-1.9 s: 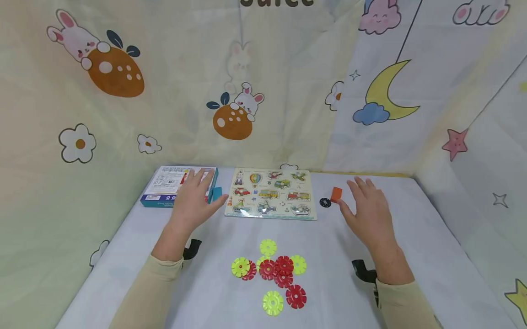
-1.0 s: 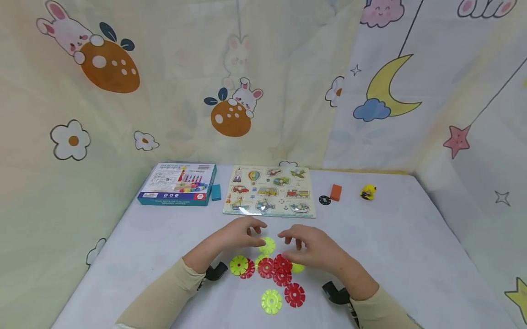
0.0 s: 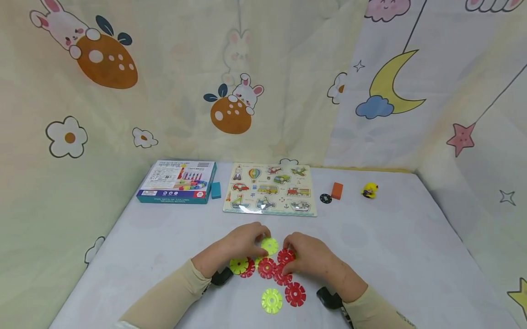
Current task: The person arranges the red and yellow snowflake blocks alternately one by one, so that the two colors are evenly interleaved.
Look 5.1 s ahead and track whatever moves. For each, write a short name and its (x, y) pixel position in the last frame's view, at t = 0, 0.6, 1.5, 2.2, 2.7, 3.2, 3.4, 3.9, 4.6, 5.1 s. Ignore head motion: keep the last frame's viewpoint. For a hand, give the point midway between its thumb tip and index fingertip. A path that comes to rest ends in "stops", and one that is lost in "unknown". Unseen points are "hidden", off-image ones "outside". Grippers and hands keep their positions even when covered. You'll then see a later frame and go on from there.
yellow snowflake block: (269, 246) (275, 253) (274, 255) (270, 248) (265, 248) (248, 227) (230, 224) (201, 228) stops
red snowflake block: (286, 258) (287, 259) (290, 259) (290, 258) (288, 255) (288, 256) (285, 256) (285, 257) (281, 246) (248, 221)
left hand: (271, 250) (275, 255) (277, 258) (273, 254) (270, 253) (250, 232) (234, 228) (204, 231) stops
right hand: (284, 263) (284, 263) (288, 264) (287, 262) (284, 257) (285, 261) (283, 262) (282, 261) (279, 251) (245, 226)

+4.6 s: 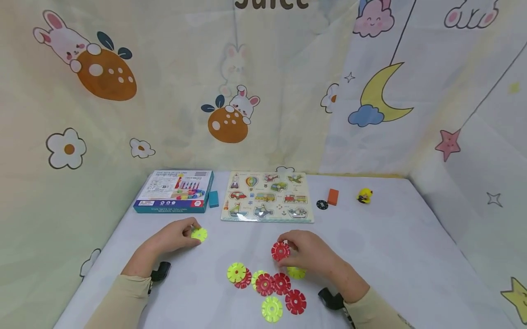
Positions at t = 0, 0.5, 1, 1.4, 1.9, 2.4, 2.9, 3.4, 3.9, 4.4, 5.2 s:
red snowflake block: (280, 251) (247, 227) (218, 230) (216, 234) stops
yellow snowflake block: (236, 272) (236, 272) (236, 272) (236, 272) (236, 272) (236, 272) (234, 271) (236, 271) (238, 275) (236, 251) (232, 233)
left hand: (202, 238) (202, 237) (202, 235) (203, 235) (211, 232) (217, 233) stops
right hand: (278, 257) (244, 232) (218, 234) (222, 237) (220, 236) (220, 236) (229, 277) (237, 277) (237, 280) (234, 253) (236, 235)

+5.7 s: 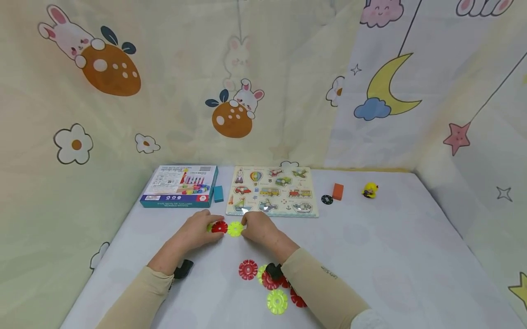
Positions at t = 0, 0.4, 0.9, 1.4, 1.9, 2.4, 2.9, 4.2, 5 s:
red snowflake block: (248, 270) (248, 270) (248, 270) (247, 270) (243, 273) (240, 274) (251, 229) stops
left hand: (225, 229) (236, 231) (236, 231) (236, 231) (236, 231) (236, 231) (236, 231) (255, 230) (254, 230)
right hand: (244, 231) (244, 231) (238, 257) (245, 272) (246, 277) (239, 272) (250, 226) (259, 229) (266, 278)

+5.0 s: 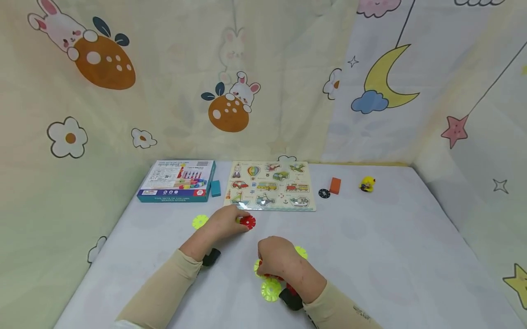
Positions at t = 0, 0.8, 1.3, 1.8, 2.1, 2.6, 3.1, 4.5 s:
yellow snowflake block: (259, 267) (262, 257) (270, 208) (266, 220) stops
red snowflake block: (276, 269) (276, 269) (276, 269) (276, 269) (276, 269) (276, 269) (276, 269) (282, 207)
left hand: (251, 225) (252, 224) (252, 225) (252, 224) (252, 225) (270, 221) stops
right hand: (263, 272) (260, 258) (267, 209) (267, 221) (272, 224) (273, 225) (285, 225) (284, 215)

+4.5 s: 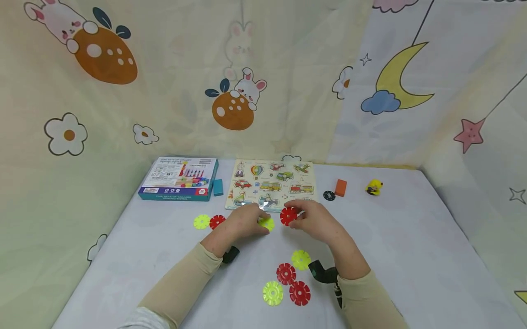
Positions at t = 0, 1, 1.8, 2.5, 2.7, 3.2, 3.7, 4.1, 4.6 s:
red snowflake block: (289, 216) (281, 223) (283, 224) (283, 224) (283, 225) (283, 225) hidden hidden hidden
yellow snowflake block: (301, 260) (301, 260) (300, 259) (300, 250) (304, 228) (299, 225) stops
left hand: (272, 227) (280, 222) (286, 226) (285, 227) (285, 228) (284, 228) (303, 226) stops
right hand: (288, 218) (287, 226) (300, 255) (299, 250) (303, 230) (304, 225) (307, 229) (282, 280) (283, 278)

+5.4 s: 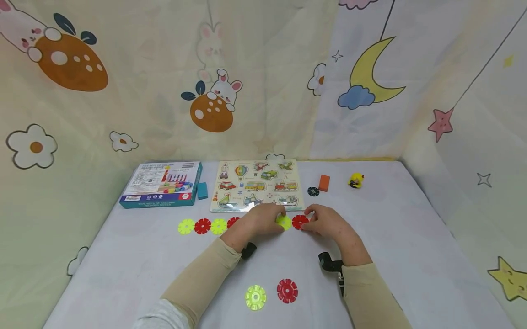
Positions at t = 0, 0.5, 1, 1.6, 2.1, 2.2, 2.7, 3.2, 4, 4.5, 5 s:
yellow snowflake block: (255, 297) (255, 297) (254, 298) (250, 302) (303, 222) (314, 219) (316, 222) stops
red snowflake block: (287, 291) (287, 291) (287, 291) (287, 291) (287, 291) (287, 291) (287, 291) (287, 291) (286, 293) (292, 284) (337, 215)
left hand: (286, 225) (300, 223) (301, 224) (301, 225) (300, 228) (301, 226) (302, 223) (320, 224) stops
right hand: (306, 223) (308, 227) (263, 296) (260, 299) (306, 220) (316, 217) (322, 221) (327, 219) (289, 295) (290, 286) (335, 217)

